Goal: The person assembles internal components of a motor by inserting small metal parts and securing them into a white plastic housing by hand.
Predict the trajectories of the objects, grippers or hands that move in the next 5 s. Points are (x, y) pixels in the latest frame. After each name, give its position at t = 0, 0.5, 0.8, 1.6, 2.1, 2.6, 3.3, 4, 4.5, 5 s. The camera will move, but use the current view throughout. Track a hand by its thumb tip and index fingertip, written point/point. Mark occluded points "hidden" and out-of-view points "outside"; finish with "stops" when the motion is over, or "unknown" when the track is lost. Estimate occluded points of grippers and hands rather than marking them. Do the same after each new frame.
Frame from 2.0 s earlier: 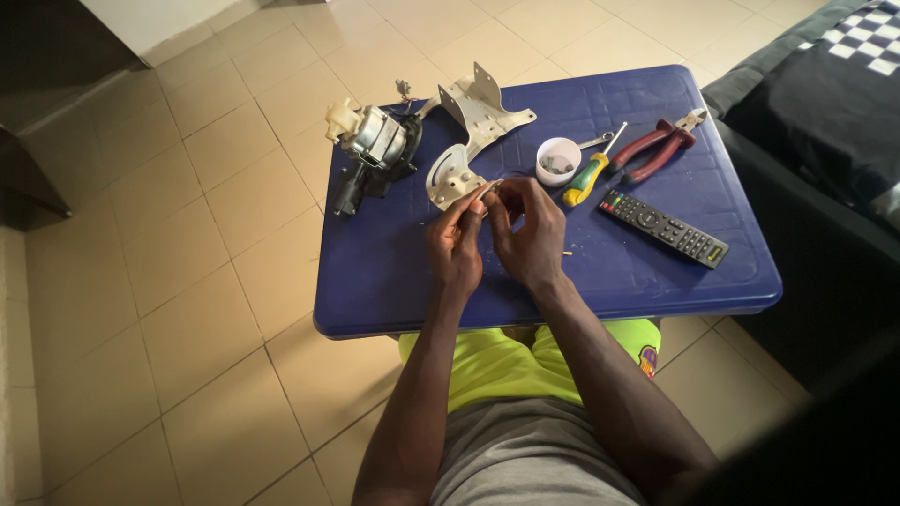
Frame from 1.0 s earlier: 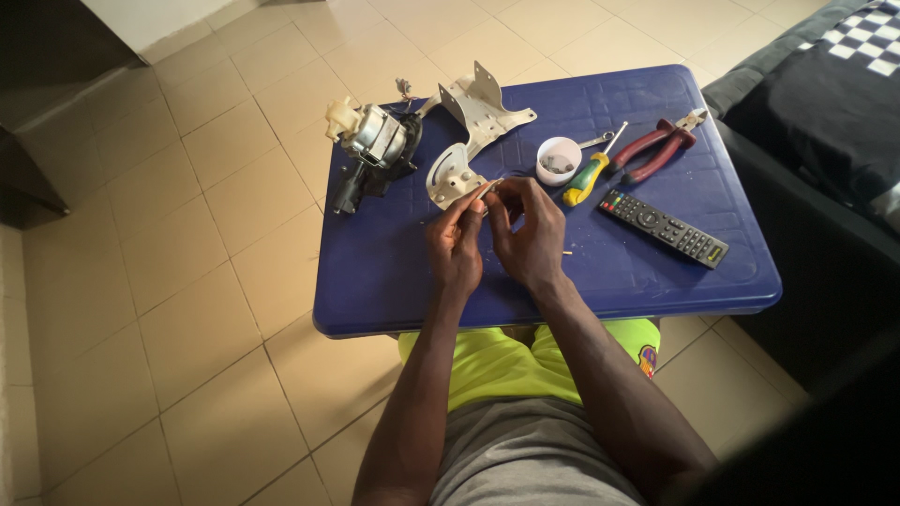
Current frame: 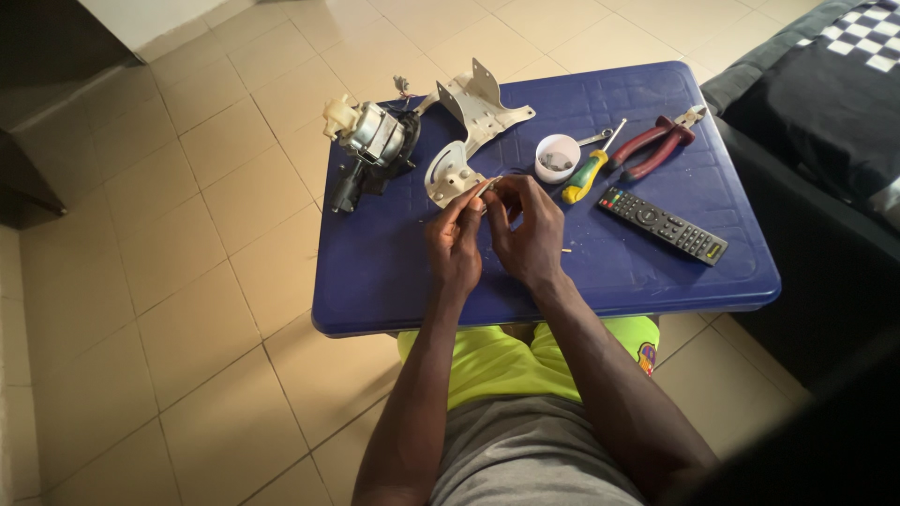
small silver wrench: (592, 138) (592, 138) (592, 138) (592, 138) (592, 138) (592, 138) (574, 131) (561, 125) (588, 68) (580, 142)
right hand: (486, 193)/(499, 183) (486, 195)/(499, 184) (486, 195)/(497, 184) (487, 195)/(499, 187) (504, 195)/(514, 190) (623, 141)/(624, 137) (575, 132)/(567, 131) (593, 135)/(573, 120) (597, 94)/(591, 92) (574, 145)/(568, 144)

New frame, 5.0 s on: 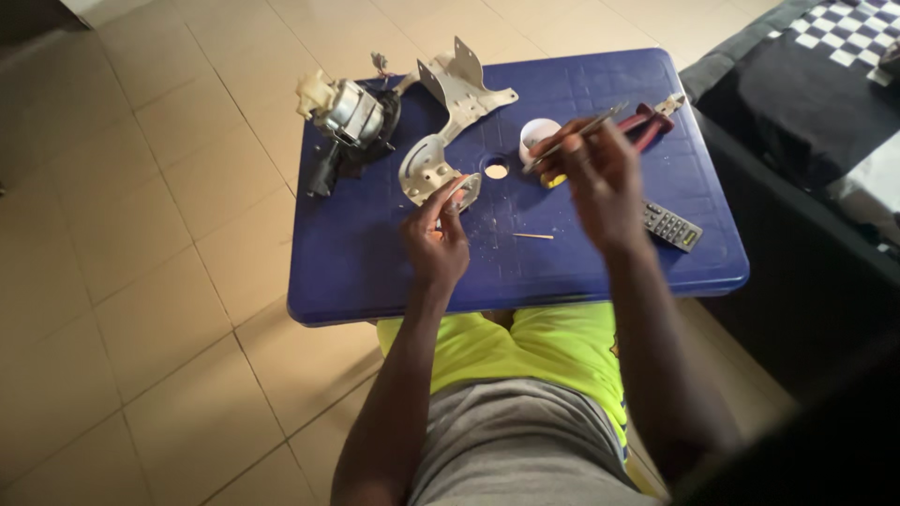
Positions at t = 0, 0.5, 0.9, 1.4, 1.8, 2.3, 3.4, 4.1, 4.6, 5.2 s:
small silver wrench: (575, 136) (498, 184) (471, 183) (475, 178) (475, 180) (485, 177) (490, 168) stops
left hand: (453, 197)/(460, 177) (460, 200)/(464, 179) (470, 204)/(461, 182) stops
right hand: (564, 137)/(557, 137) (495, 186)/(489, 182) (473, 184)/(470, 182) (472, 180)/(472, 180) (474, 182)/(474, 177) (470, 178)/(479, 176) (487, 146)/(484, 172) (496, 135)/(491, 164) (508, 129)/(491, 163) (493, 145)/(487, 171)

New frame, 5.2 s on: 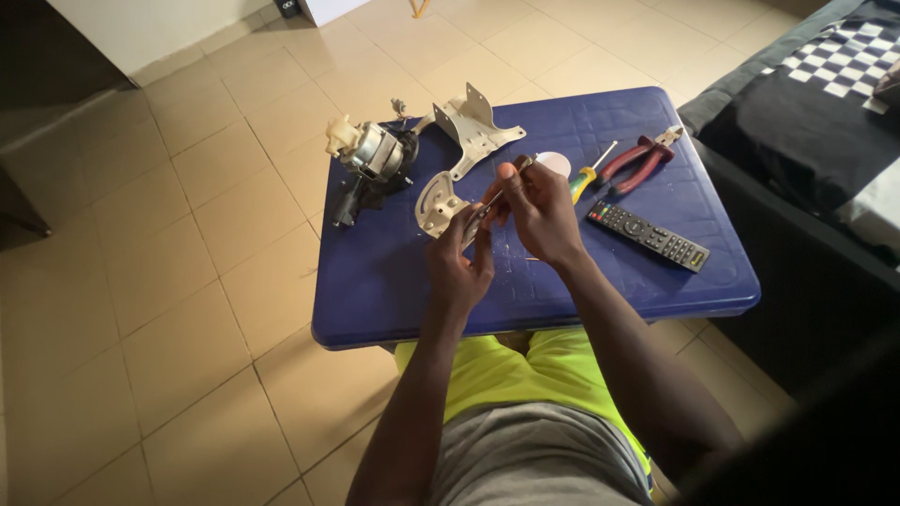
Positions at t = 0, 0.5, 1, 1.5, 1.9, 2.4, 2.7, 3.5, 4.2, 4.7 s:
small silver wrench: (506, 187) (504, 191) (496, 196) (501, 186) (498, 192) (514, 176) (581, 176) (613, 213) (588, 241) (576, 240)
right hand: (504, 169)/(498, 194) (502, 174)/(496, 199) (484, 186)/(488, 204) (489, 174)/(493, 203) (487, 185)/(490, 203) (499, 178)/(506, 203) (561, 188)/(558, 179) (610, 212)/(615, 200) (599, 241)/(595, 245) (593, 242)/(588, 244)

